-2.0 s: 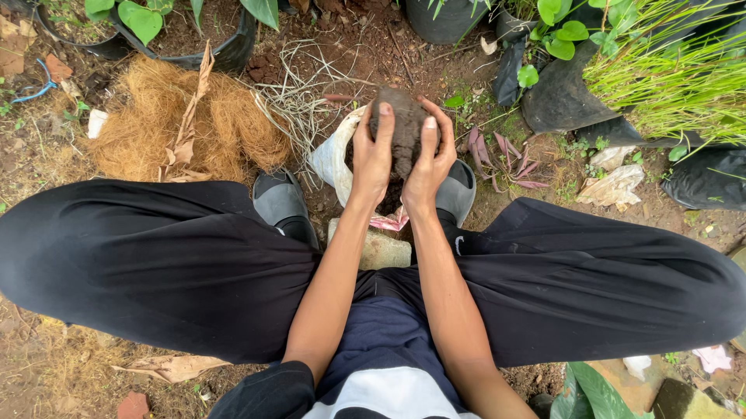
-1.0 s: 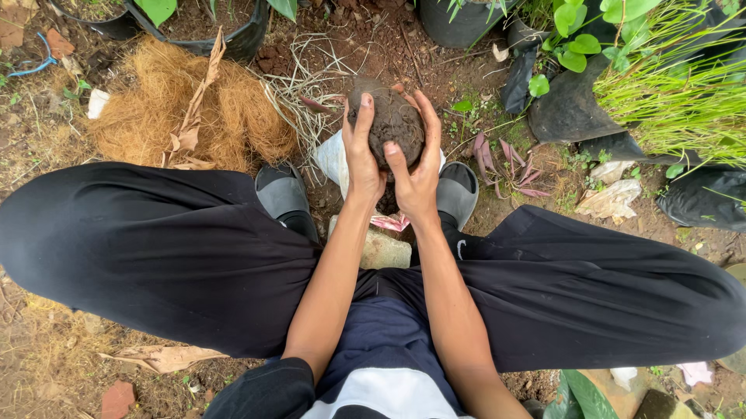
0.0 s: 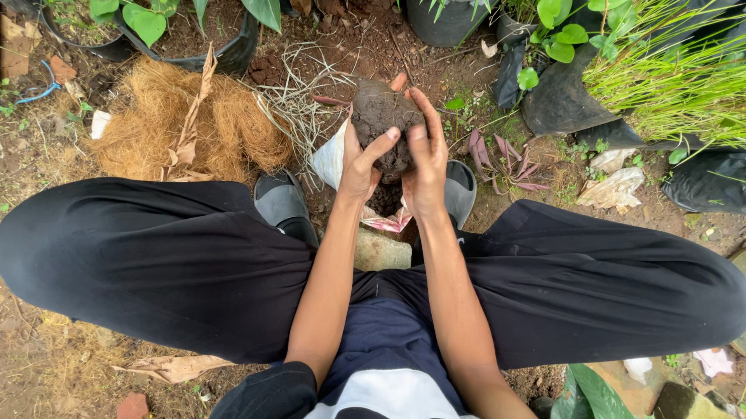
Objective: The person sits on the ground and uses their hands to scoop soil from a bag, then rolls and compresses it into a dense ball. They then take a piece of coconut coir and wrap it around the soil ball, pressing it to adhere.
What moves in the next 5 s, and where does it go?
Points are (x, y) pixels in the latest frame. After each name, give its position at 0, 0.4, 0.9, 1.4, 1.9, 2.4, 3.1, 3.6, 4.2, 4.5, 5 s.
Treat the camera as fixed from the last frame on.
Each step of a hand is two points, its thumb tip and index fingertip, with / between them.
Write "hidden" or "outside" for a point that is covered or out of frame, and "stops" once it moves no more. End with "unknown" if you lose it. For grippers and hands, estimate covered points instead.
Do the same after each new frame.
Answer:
dark brown soil ball: (384, 125) (380, 123) (383, 129) (388, 130) (390, 129) (396, 128) (377, 136) (395, 139) (380, 135) (393, 130) (396, 124)
left hand: (397, 136)/(381, 83) (365, 109)/(384, 89) (372, 108)/(384, 88) (389, 121)/(387, 93) (400, 127)/(388, 87) (395, 120)/(385, 85) (375, 115)/(370, 96) (384, 111)/(385, 90) (342, 101)/(364, 98) (414, 125)/(386, 88) (397, 108)/(384, 85)
right hand: (415, 130)/(416, 94) (377, 153)/(407, 91) (394, 132)/(417, 94) (404, 132)/(425, 99) (397, 136)/(428, 100) (394, 142)/(440, 104) (407, 129)/(406, 104) (448, 149)/(446, 107) (377, 139)/(392, 113) (417, 126)/(412, 112) (404, 133)/(426, 99)

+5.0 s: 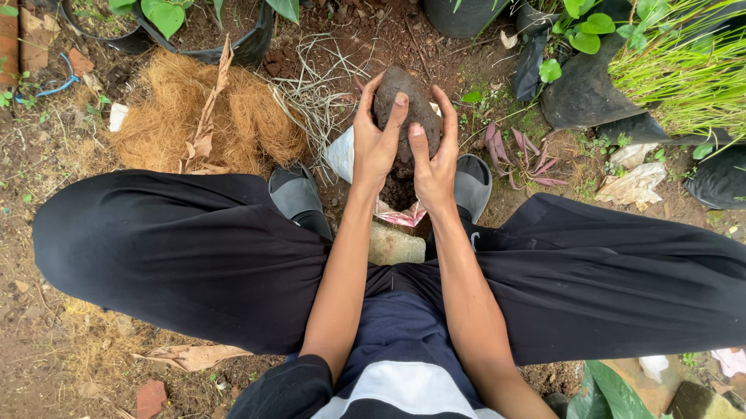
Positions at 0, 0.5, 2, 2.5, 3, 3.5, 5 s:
dark brown soil ball: (406, 115) (398, 121) (404, 112) (395, 121) (389, 122) (391, 122) (400, 118)
left hand: (407, 99)/(393, 75) (401, 99)/(388, 81) (398, 102)/(378, 75) (360, 95)/(385, 89) (359, 100)/(368, 90) (369, 97)/(368, 90) (398, 105)/(366, 79)
right hand: (414, 124)/(436, 89) (416, 126)/(428, 93) (407, 132)/(440, 88) (391, 138)/(401, 99) (425, 133)/(413, 92) (402, 133)/(421, 93) (398, 138)/(431, 96)

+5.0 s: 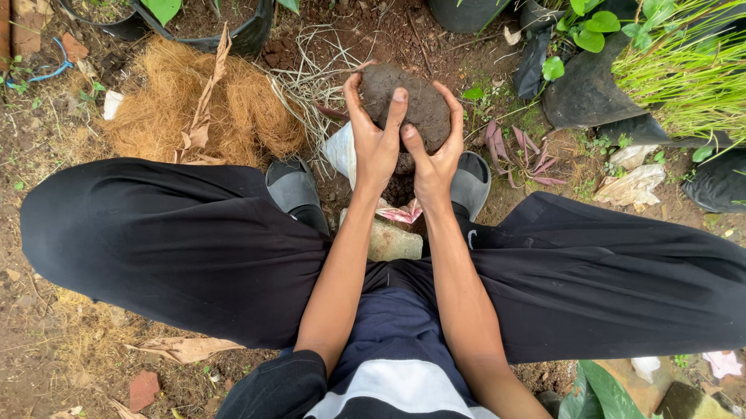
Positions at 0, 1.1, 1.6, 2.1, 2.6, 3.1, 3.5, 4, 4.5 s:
dark brown soil ball: (404, 108) (405, 97) (419, 97) (385, 108) (396, 110) (394, 110) (390, 112) (389, 112) (366, 117)
left hand: (403, 94)/(370, 67) (414, 102)/(366, 63) (437, 117)/(377, 57) (370, 92)/(359, 69) (408, 98)/(372, 70) (388, 94)/(375, 59) (355, 88)/(370, 64) (388, 109)/(368, 62) (328, 91)/(342, 80)
right hand: (403, 129)/(437, 86) (423, 129)/(449, 77) (456, 110)/(459, 78) (433, 117)/(422, 85) (452, 113)/(429, 90) (435, 123)/(422, 92) (416, 126)/(418, 93) (423, 126)/(409, 101) (414, 126)/(429, 90)

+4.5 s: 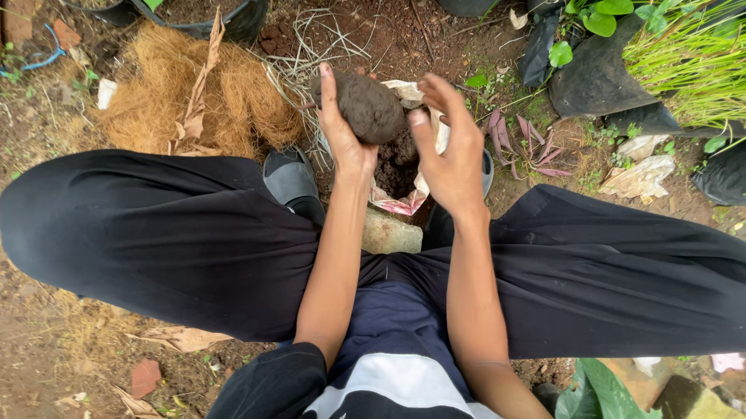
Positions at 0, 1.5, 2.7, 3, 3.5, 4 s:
dark brown soil ball: (365, 107) (410, 100) (417, 97) (416, 99) (409, 100) (405, 100)
left hand: (326, 79)/(341, 69) (387, 88)/(376, 56) (413, 103)/(389, 49) (414, 107)/(388, 50) (405, 114)/(380, 54) (397, 107)/(378, 59)
right hand: (414, 116)/(430, 78) (435, 102)/(451, 71) (427, 109)/(448, 73) (426, 111)/(448, 72) (443, 109)/(444, 77) (413, 112)/(429, 83)

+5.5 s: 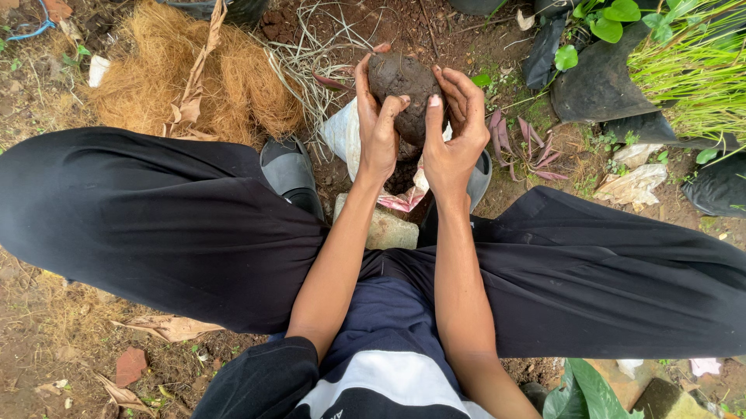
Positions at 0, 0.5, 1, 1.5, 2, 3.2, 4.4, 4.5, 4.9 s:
dark brown soil ball: (404, 95) (404, 95) (402, 96) (408, 100) (412, 104) (411, 107) (404, 103) (403, 105) (416, 111)
left hand: (400, 99)/(382, 47) (398, 98)/(381, 51) (398, 97)/(383, 51) (393, 96)/(370, 53) (393, 93)/(393, 55) (402, 86)/(395, 53) (423, 91)/(394, 54) (420, 88)/(394, 52) (426, 101)/(396, 58)
right hand: (434, 99)/(448, 73) (439, 98)/(442, 79) (428, 99)/(433, 95) (460, 92)/(463, 78) (450, 92)/(457, 81) (474, 93)/(455, 73) (449, 106)/(441, 72) (446, 106)/(440, 73) (466, 109)/(455, 62)

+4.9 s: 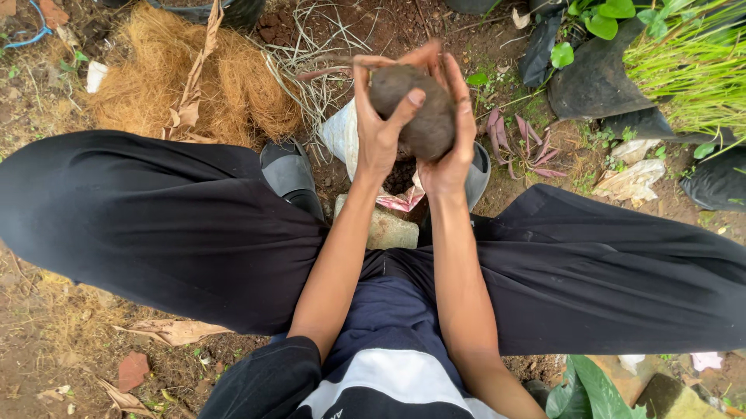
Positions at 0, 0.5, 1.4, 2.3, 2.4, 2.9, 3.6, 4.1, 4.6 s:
dark brown soil ball: (413, 112) (395, 111) (422, 132) (385, 125) (387, 129) (399, 119) (436, 124) (431, 121) (418, 123)
left hand: (423, 101)/(392, 60) (366, 70)/(378, 65) (388, 88)/(406, 97) (334, 61)/(380, 56) (348, 72)/(389, 62) (348, 53)/(387, 38) (409, 76)/(453, 71) (389, 71)/(431, 58) (366, 52)/(407, 68)
right hand: (462, 108)/(451, 63) (432, 113)/(434, 72) (454, 112)/(457, 77) (422, 116)/(416, 37) (415, 114)/(410, 43) (471, 91)/(433, 47) (498, 112)/(473, 68) (481, 110)/(470, 60) (486, 124)/(480, 50)

